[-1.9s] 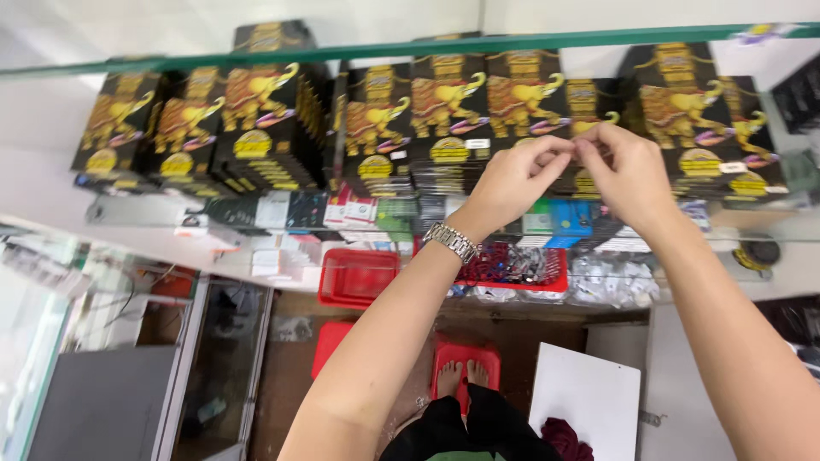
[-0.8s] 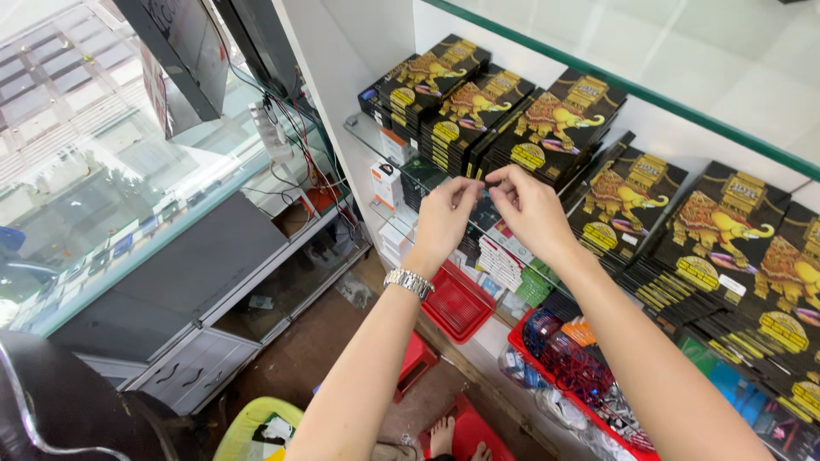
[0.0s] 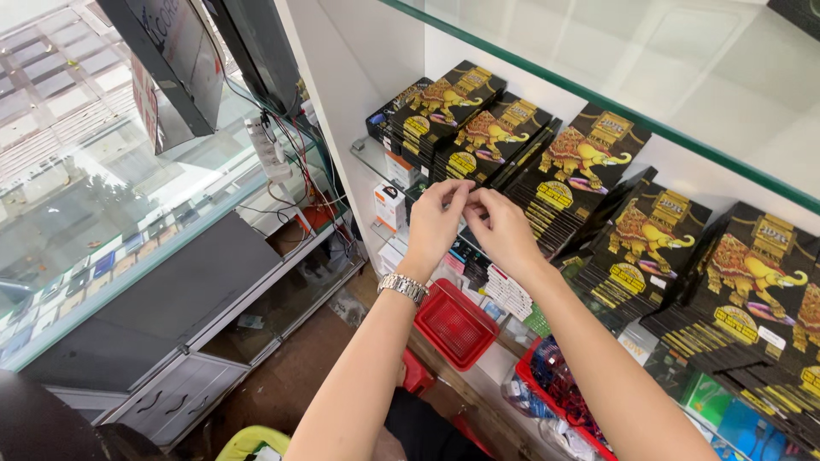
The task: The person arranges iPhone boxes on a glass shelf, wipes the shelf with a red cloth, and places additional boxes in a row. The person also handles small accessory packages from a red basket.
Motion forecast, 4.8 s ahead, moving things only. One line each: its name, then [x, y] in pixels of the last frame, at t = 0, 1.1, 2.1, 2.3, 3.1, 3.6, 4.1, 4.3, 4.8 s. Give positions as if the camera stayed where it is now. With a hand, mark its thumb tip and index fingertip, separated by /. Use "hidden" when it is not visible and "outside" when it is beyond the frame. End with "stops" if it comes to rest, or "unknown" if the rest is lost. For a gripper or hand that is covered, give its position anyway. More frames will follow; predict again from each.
left hand: [464, 188]/[468, 184] [411, 119]/[413, 125] [416, 212]/[419, 204] [439, 284]/[443, 279] [427, 367]/[433, 369] [415, 410]/[422, 412] outside outside outside
right hand: [465, 213]/[467, 201] [431, 133]/[436, 132] [444, 233]/[450, 230] [452, 308]/[459, 307] [427, 406]/[437, 405] [425, 441]/[433, 436] outside outside outside

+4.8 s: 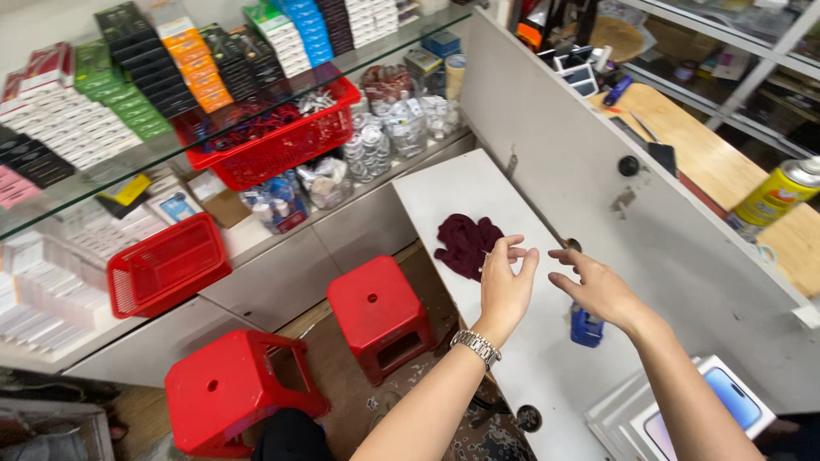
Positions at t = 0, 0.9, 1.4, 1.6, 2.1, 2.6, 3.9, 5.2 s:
white iPhone box with blue-lilac screen picture: [705, 412] [710, 386] [715, 384] [711, 382] [684, 380] [666, 320] [271, 242] outside
left hand: [536, 253]/[521, 241] [691, 356]/[639, 332] [688, 349]/[656, 364] [682, 343]/[656, 356] [662, 340]/[645, 368] [626, 283]/[618, 298] [232, 237]/[285, 234] outside/[71, 148]
right hand: [551, 278]/[553, 254] [729, 380]/[718, 411] [781, 390]/[720, 382] [754, 382]/[725, 373] [710, 377]/[678, 373] [695, 304]/[659, 302] [319, 214]/[306, 226] [80, 125]/[90, 145]

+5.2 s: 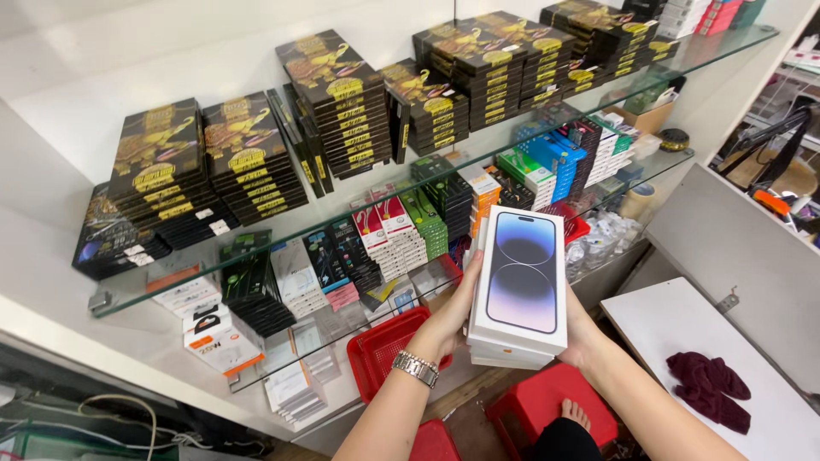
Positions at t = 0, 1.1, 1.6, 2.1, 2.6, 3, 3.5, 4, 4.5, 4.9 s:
white iPhone box with blue-lilac screen picture: [523, 273] outside outside outside outside outside outside outside outside outside
left hand: [477, 255]/[493, 272] [712, 4]/[696, 57] outside outside/[629, 5] outside/[608, 9] outside/[585, 27] [594, 10]/[563, 32] outside/[581, 9] outside outside
right hand: [548, 265]/[517, 273] [755, 47]/[720, 66] outside/[675, 4] [663, 4]/[640, 27] outside/[612, 16] outside/[606, 21] [605, 5]/[595, 40] outside/[612, 3] outside outside

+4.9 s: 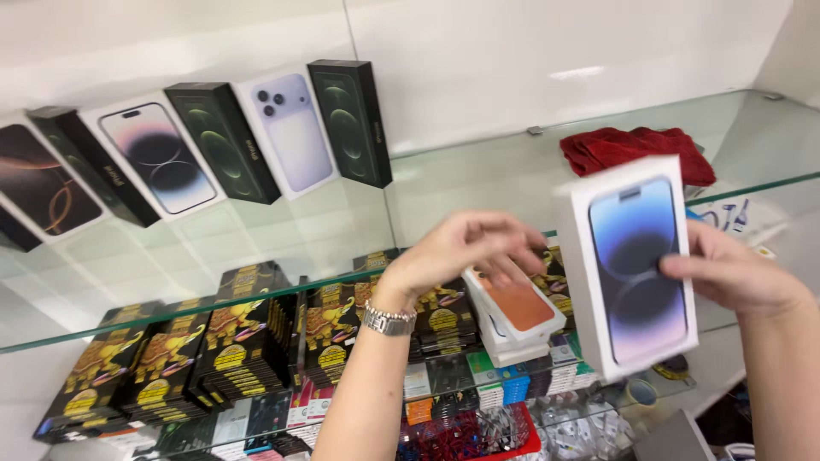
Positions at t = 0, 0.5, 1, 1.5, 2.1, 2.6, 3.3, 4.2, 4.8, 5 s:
white iPhone box with blue-lilac screen picture: [634, 269] [521, 125] [500, 98] [488, 107] [491, 101] stops
white iPhone box with orange phone picture: [515, 301] [515, 301] [515, 301] [515, 301] [525, 307] [627, 335] [436, 119] [422, 111] stops
left hand: [514, 238]/[534, 243] [460, 183]/[455, 185] [487, 182]/[474, 166] [530, 205]/[529, 196] [502, 311]/[491, 307] [528, 336]/[543, 340] [425, 169]/[406, 144] [413, 175]/[406, 175] stops
right hand: [661, 262]/[632, 237] [524, 149]/[535, 116] [499, 132]/[528, 116] [496, 147]/[534, 98] [546, 309]/[549, 311] [661, 318]/[631, 295] [450, 171]/[466, 126] [434, 167]/[455, 117] [490, 139]/[522, 130] [494, 148]/[525, 122]

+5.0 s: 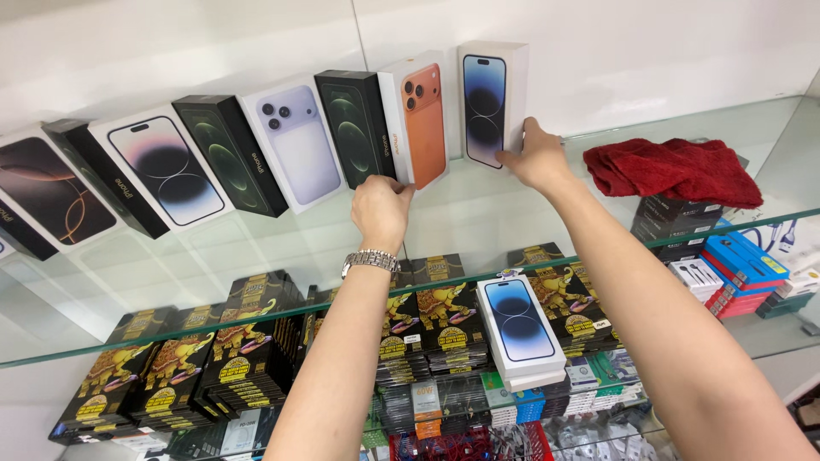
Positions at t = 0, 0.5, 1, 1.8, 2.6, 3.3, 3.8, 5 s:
red cloth: [671, 170] [671, 170] [671, 170] [671, 170] [671, 170] [671, 170] [657, 184] [672, 195]
left hand: [413, 188]/[400, 190] [415, 189]/[399, 190] [411, 186]/[397, 187] [408, 182]/[397, 188] [450, 201]/[432, 191] [451, 215]/[412, 189] [470, 211]/[446, 198] [457, 196]/[420, 174]
right hand: [496, 159]/[529, 130] [491, 163]/[512, 149] [454, 186]/[448, 171] [420, 200]/[430, 176] [535, 180]/[568, 134] [485, 171]/[508, 145] [614, 189]/[633, 158] [586, 184]/[612, 136]

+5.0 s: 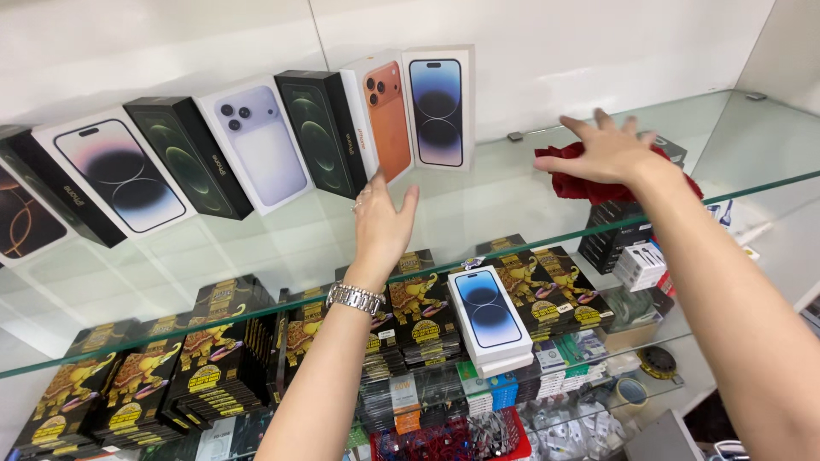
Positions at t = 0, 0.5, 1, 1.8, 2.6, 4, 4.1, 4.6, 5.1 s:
white iPhone box with blue screen picture: [488, 311] [488, 311] [488, 311] [496, 299] [512, 299] [492, 314] stops
white iPhone box with yellow screen picture: hidden hidden hidden [480, 339] [481, 321] [617, 178] [583, 128] [528, 98] [494, 96]
red cloth: [615, 177] [441, 222] [231, 281] [257, 273] stops
left hand: [418, 187]/[382, 169] [336, 174]/[338, 180] [272, 247]/[271, 239] [475, 301]/[474, 307] [488, 323]/[480, 341] [589, 210]/[584, 188] [569, 164]/[552, 144] [516, 151]/[493, 130] [468, 158]/[459, 157]
right hand: [539, 170]/[560, 124] [408, 245]/[412, 214] [295, 274]/[278, 229] [509, 293]/[507, 296] [529, 295]/[523, 301] [665, 142]/[660, 112] [623, 123]/[643, 87] [515, 161]/[537, 126] [481, 164]/[511, 123]

